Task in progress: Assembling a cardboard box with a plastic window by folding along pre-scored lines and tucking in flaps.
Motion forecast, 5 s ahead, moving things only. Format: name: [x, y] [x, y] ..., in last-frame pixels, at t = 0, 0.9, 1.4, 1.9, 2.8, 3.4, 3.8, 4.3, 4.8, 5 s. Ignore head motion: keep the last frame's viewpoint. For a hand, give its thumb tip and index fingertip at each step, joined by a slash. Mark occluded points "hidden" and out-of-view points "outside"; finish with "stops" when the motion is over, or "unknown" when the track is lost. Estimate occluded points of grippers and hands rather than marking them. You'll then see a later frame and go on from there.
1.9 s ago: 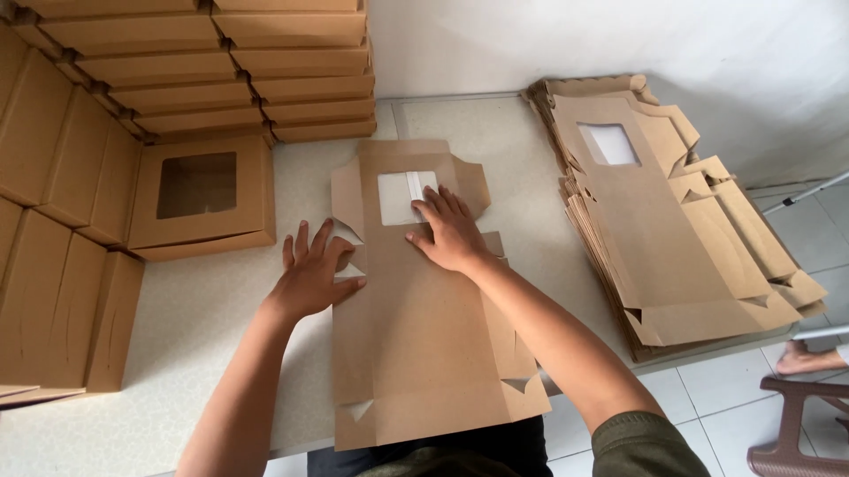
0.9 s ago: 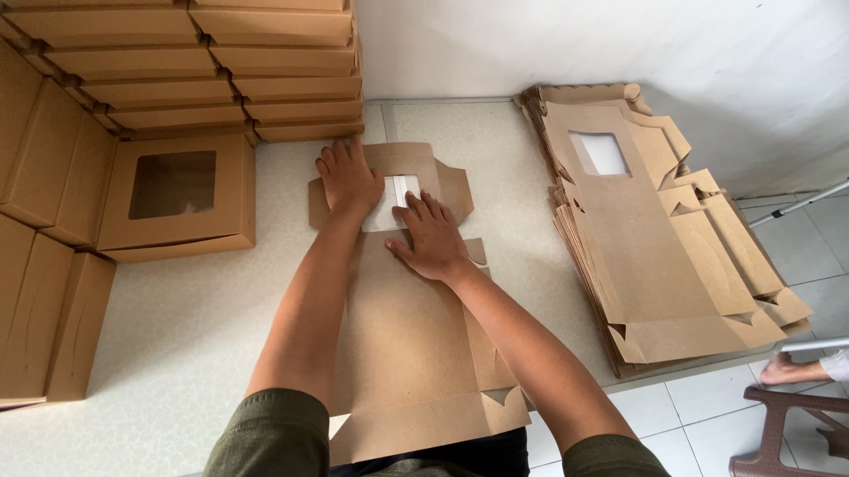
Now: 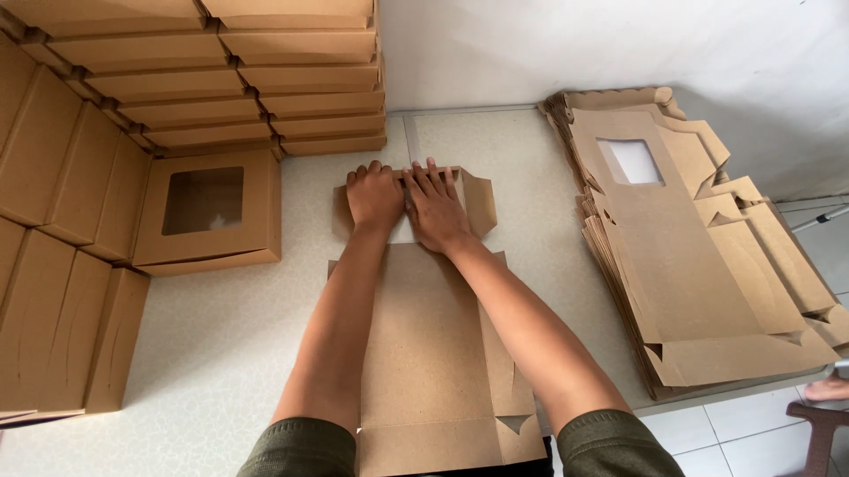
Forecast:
left hand: [389, 181]/[387, 182] [393, 191]/[386, 171] [399, 190]/[397, 169] [394, 188]/[385, 168] [392, 189]/[369, 169] [394, 191]/[370, 170] [396, 192]/[377, 170] [395, 190]/[376, 169] [396, 191]/[378, 162] [396, 191]/[378, 161]
right hand: [407, 202]/[404, 171] [401, 191]/[410, 171] [404, 188]/[412, 168] [408, 184]/[431, 159] [409, 188]/[446, 157] [410, 189]/[445, 161] [415, 193]/[444, 163] [461, 219]/[486, 172] [460, 225]/[447, 190] [459, 225]/[444, 195]

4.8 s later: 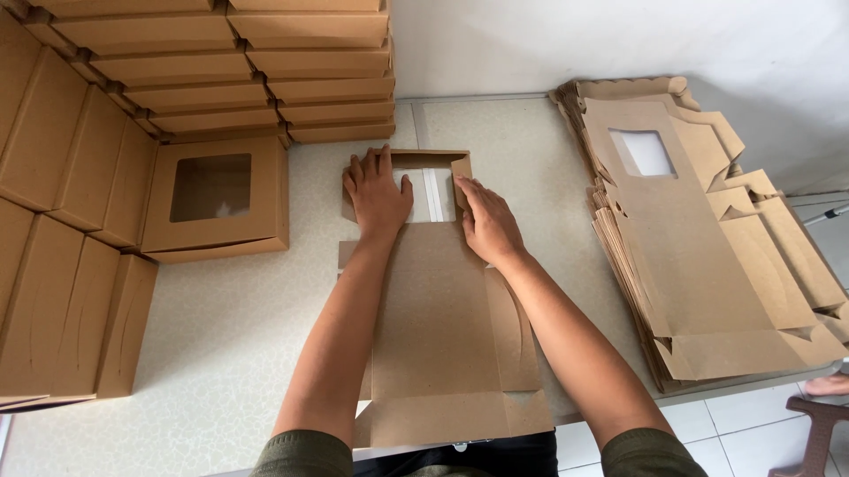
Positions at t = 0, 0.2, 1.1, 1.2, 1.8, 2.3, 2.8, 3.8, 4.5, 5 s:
left hand: [404, 180]/[387, 150] [405, 180]/[387, 149] [403, 180]/[386, 154] [404, 181]/[387, 155] [406, 183]/[386, 160] [410, 183]/[397, 157] [422, 186]/[407, 179] [450, 195]/[407, 171] [462, 211]/[410, 167] [462, 211]/[409, 166]
right hand: [469, 215]/[457, 179] [467, 216]/[453, 185] [465, 214]/[450, 189] [464, 214]/[449, 189] [462, 216]/[448, 189] [461, 215]/[449, 189] [461, 216]/[448, 190] [474, 209]/[474, 209] [478, 220]/[476, 226] [474, 226]/[470, 227]

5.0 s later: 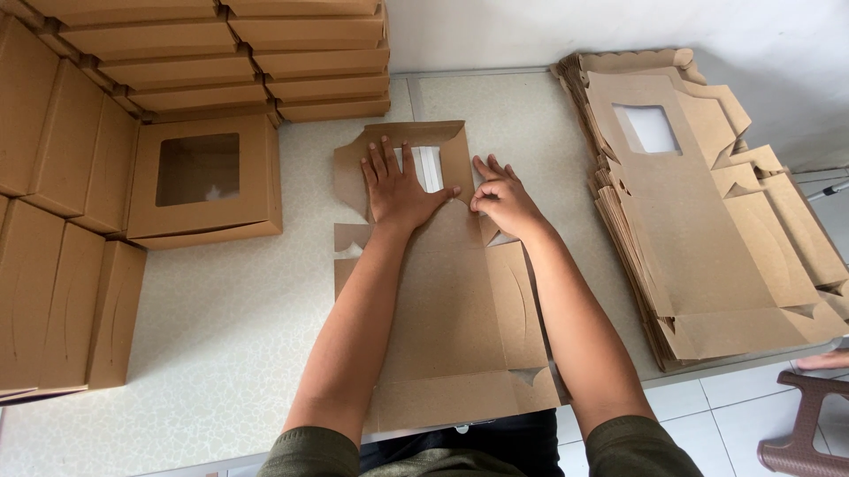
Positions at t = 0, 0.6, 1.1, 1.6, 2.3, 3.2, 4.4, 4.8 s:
left hand: [460, 191]/[405, 145] [460, 191]/[406, 145] [456, 193]/[405, 145] [459, 191]/[404, 145] [458, 190]/[404, 144] [457, 191]/[404, 145] [447, 181]/[402, 146] [395, 174]/[373, 144]
right hand: [473, 206]/[469, 207] [475, 196]/[471, 200] [474, 182]/[469, 187] [472, 166]/[465, 171] [469, 149]/[462, 154] [468, 130]/[459, 134] [459, 161]/[463, 157] [460, 158]/[458, 157]

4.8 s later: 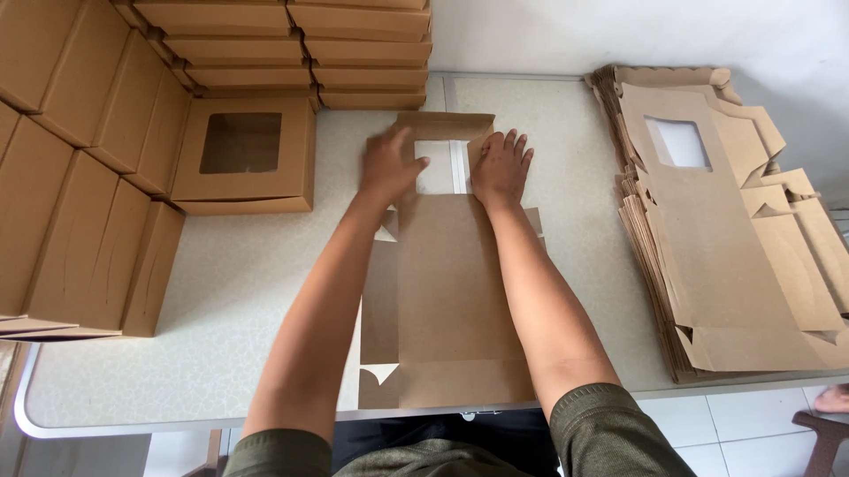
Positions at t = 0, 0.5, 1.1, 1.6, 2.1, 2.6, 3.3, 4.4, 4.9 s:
left hand: [426, 163]/[407, 132] [389, 166]/[391, 149] [413, 196]/[414, 176] [400, 187]/[402, 191] [402, 187]/[405, 196] [402, 176]/[406, 185] [400, 146]/[406, 155] [399, 121]/[374, 120] [395, 117]/[383, 123]
right hand: [489, 154]/[487, 153] [490, 154]/[485, 149] [465, 151]/[465, 145] [425, 179]/[422, 166] stops

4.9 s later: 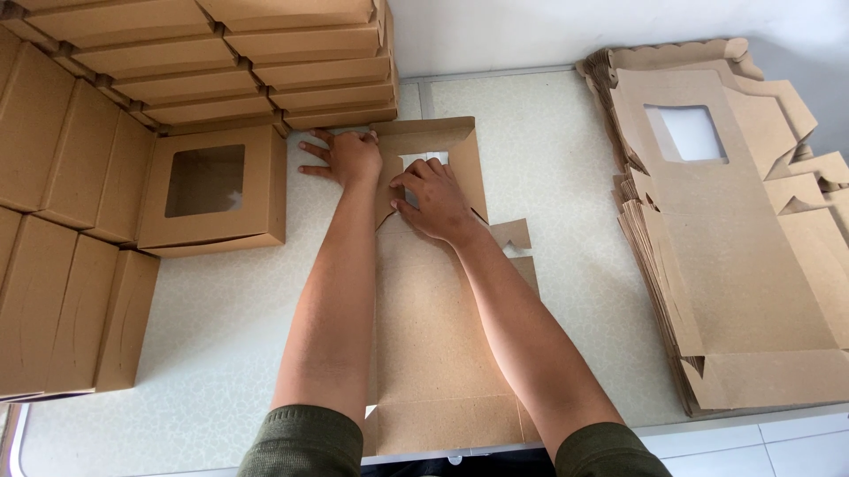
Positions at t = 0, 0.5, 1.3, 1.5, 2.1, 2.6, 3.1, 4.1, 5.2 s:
left hand: [367, 135]/[358, 141] [368, 135]/[364, 138] [367, 150]/[366, 131] [366, 150]/[371, 137] [370, 153]/[349, 135] [369, 169]/[368, 140] [365, 178]/[366, 150] [365, 216]/[366, 208] [363, 209]/[362, 209]
right hand: [396, 203]/[394, 189] [396, 201]/[394, 188] [399, 199]/[398, 189] [405, 182]/[410, 181] [481, 134]/[470, 131] [439, 153]/[452, 139] [437, 162]/[447, 146] [442, 173]/[473, 130] [470, 239]/[469, 199]

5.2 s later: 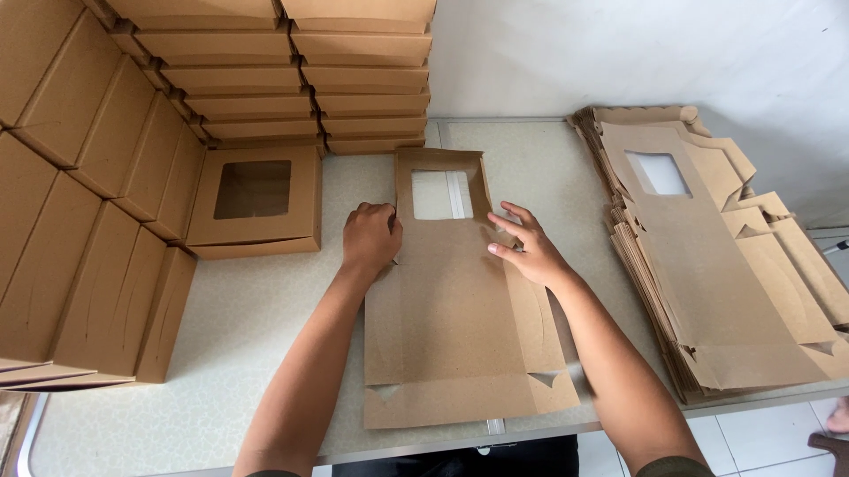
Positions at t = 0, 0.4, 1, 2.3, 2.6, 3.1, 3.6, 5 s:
left hand: [394, 223]/[392, 223] [398, 224]/[394, 226] [391, 221]/[385, 233] [460, 277]/[463, 255] [458, 289]/[462, 253] [462, 286]/[468, 241] [466, 280]/[474, 240] [474, 280]/[473, 240]
right hand: [490, 251]/[489, 216] [489, 255]/[484, 225] [502, 237]/[503, 204] [529, 249]/[537, 247] [527, 251]/[533, 251] [498, 259]/[495, 243] [503, 253]/[502, 253] [451, 228]/[459, 221]

